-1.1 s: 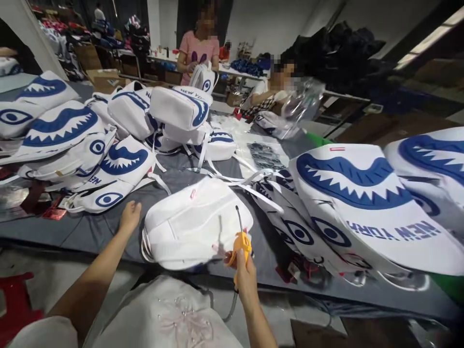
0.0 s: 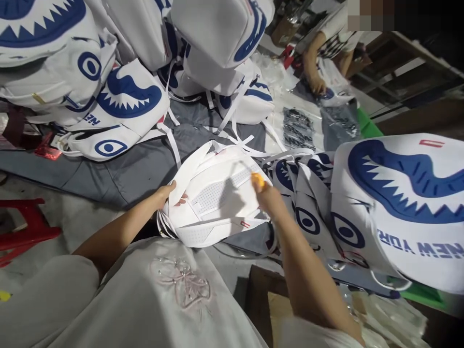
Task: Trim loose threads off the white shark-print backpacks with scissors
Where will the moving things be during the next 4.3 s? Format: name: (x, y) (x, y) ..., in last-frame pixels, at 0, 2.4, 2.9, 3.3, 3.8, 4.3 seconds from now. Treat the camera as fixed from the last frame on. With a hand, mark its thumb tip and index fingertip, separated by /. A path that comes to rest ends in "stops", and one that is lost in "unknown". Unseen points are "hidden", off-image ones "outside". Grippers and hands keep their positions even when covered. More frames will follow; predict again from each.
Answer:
white backpack with mesh back panel: (215, 195) (225, 194) (221, 195) (218, 195) (224, 192) (228, 192)
orange air blow gun with hose: (257, 182) (282, 270) (257, 266) (206, 269) (204, 236) (220, 236)
left hand: (175, 181)/(184, 194) (206, 238)/(209, 221) (211, 231)/(213, 221) (174, 183)/(177, 186) (193, 176)/(202, 186) (196, 175)/(208, 187)
right hand: (245, 187)/(246, 194) (281, 274)/(276, 285) (253, 271)/(249, 268) (201, 275)/(202, 278) (201, 245)/(203, 242) (216, 236)/(218, 240)

